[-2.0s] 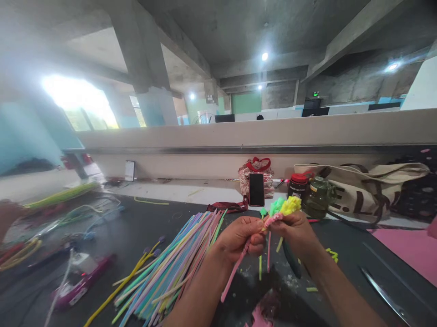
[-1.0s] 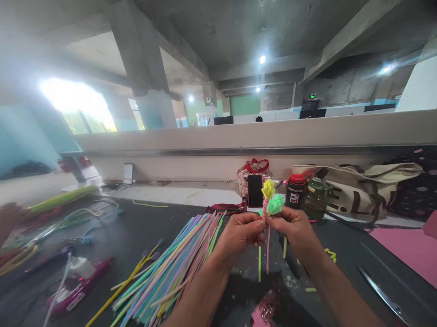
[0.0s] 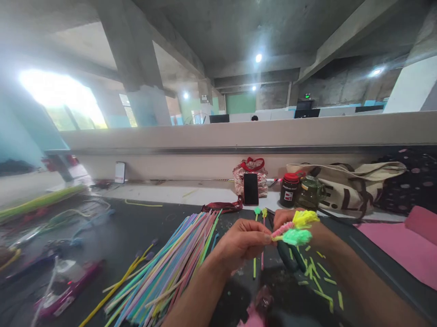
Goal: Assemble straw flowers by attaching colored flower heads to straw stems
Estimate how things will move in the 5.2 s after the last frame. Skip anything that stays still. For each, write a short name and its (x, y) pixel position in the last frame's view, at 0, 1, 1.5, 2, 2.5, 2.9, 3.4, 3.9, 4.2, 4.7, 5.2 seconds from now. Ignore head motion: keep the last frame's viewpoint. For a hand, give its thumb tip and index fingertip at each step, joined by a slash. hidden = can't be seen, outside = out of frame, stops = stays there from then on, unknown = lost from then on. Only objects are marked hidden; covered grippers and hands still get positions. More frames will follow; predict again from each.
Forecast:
pink-stemmed flower sprig with yellow and green heads: (277, 234) (264, 219) (269, 216) (265, 218) (265, 223) (265, 220) (264, 221) (260, 219) stops
left hand: (271, 239)/(275, 245) (265, 223)/(260, 229) (268, 220)/(269, 227) (273, 228)/(269, 230) (269, 224)/(265, 222) (269, 222)/(263, 223) (268, 221)/(263, 221) (261, 218)/(259, 218) stops
right hand: (281, 234)/(279, 237) (271, 236)/(269, 240) (271, 219)/(269, 217) (268, 223)/(268, 224) (268, 223)/(265, 223) (266, 221)/(266, 224) (265, 221)/(264, 223) (264, 225)/(261, 222) stops

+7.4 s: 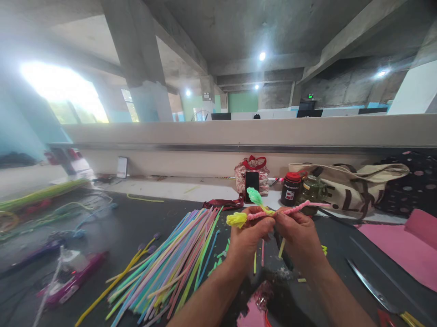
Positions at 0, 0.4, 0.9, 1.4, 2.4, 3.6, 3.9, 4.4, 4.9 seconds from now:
pink-stemmed flower sprig with yellow and green heads: (268, 213) (265, 212) (259, 211) (262, 219) (263, 218) (265, 223) (268, 222) stops
left hand: (271, 220)/(265, 216) (265, 214)/(260, 218) (259, 211)/(252, 212) (266, 225)/(268, 227) (263, 221)/(264, 224) (268, 226)/(267, 228) (274, 226)/(268, 226) (278, 228)/(276, 226) (276, 223)/(277, 229)
right hand: (276, 215)/(275, 219) (272, 216)/(272, 219) (260, 223)/(255, 223) (280, 222)/(275, 224) (273, 229)/(270, 237) (280, 225)/(275, 228) (280, 227)/(277, 236) (283, 225)/(275, 225) (283, 227)/(274, 226)

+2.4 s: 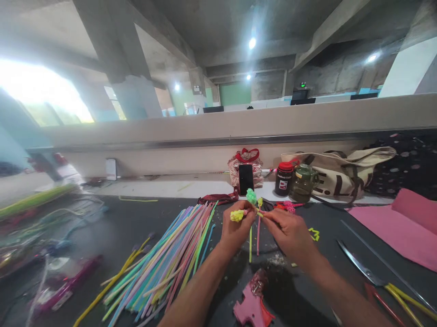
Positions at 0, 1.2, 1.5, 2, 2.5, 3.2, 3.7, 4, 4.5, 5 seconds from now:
left hand: (254, 212)/(255, 215) (259, 217)/(259, 218) (264, 216)/(258, 217) (267, 218)/(266, 216) (266, 214)/(267, 219) (265, 215)/(264, 223) (265, 217)/(264, 224) (267, 222)/(268, 228) (261, 210)/(259, 215) (252, 209)/(252, 211)
right hand: (264, 220)/(262, 227) (271, 215)/(266, 219) (270, 217)/(269, 225) (273, 215)/(266, 215) (273, 217)/(265, 216) (272, 217)/(266, 217) (271, 217)/(265, 221) (272, 220)/(269, 220) (262, 221)/(261, 225) (256, 225)/(255, 232)

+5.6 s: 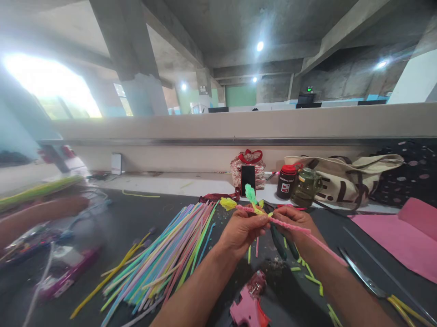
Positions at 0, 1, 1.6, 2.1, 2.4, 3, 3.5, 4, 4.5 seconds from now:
pink-stemmed flower sprig with yellow and green heads: (263, 214) (261, 212) (255, 214) (250, 208) (259, 215) (264, 214) (253, 213) (259, 214) (257, 211)
left hand: (270, 218)/(265, 219) (266, 215)/(262, 215) (259, 212)/(254, 213) (260, 210)/(254, 213) (257, 214)/(253, 214) (266, 214)/(263, 216) (263, 214)/(257, 211) (263, 215)/(258, 213) (257, 208)/(254, 208)
right hand: (273, 216)/(273, 221) (272, 215)/(272, 221) (263, 227)/(262, 232) (255, 225)/(254, 234) (255, 229)/(259, 246) (264, 219)/(265, 224) (261, 225)/(263, 239) (267, 219)/(268, 228) (256, 224)/(248, 240)

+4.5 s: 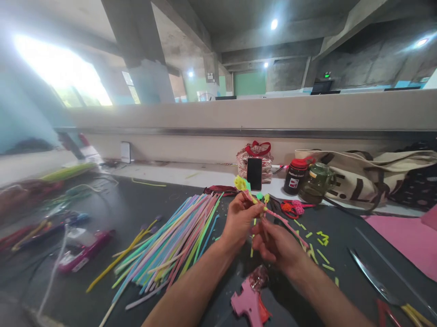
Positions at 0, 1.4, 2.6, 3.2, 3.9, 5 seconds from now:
pink-stemmed flower sprig with yellow and green heads: (262, 208) (237, 226) (247, 223) (254, 226) (260, 228) (234, 215)
left hand: (262, 205)/(259, 205) (247, 227)/(243, 222) (249, 228)/(245, 228) (256, 237)/(254, 236) (254, 239)/(257, 239) (235, 219)/(234, 220)
right hand: (260, 221)/(251, 236) (252, 229)/(250, 229) (254, 230)/(251, 230) (253, 228)/(252, 232) (267, 213)/(262, 210) (252, 204)/(255, 208)

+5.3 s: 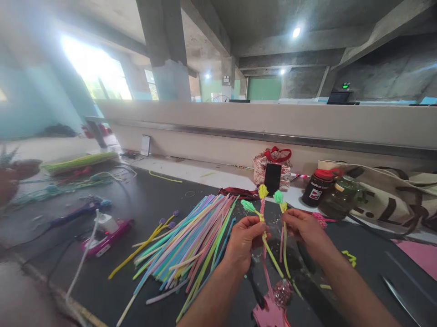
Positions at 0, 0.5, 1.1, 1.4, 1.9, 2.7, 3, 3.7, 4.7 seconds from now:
pink-stemmed flower sprig with yellow and green heads: (262, 222) (282, 208) (291, 200) (295, 196) (296, 198) (294, 198) (292, 197) (290, 196) (296, 200)
green flower on yellow-green stem: (285, 231) (331, 228) (335, 219) (331, 211) (330, 208) (325, 211) (323, 210) (321, 206) (324, 210)
left hand: (267, 224)/(261, 224) (290, 215)/(282, 213) (297, 203)/(290, 202) (303, 203)/(295, 199) (305, 205)/(297, 202) (301, 205)/(296, 201) (303, 203)/(296, 200) (299, 201)/(291, 199) (309, 211)/(303, 208)
right hand: (281, 214)/(284, 223) (305, 219)/(302, 224) (306, 215)/(302, 218) (305, 211)/(302, 213) (302, 209)/(299, 211) (298, 213)/(295, 215) (296, 210)/(295, 210) (293, 211)/(291, 213) (302, 214)/(296, 213)

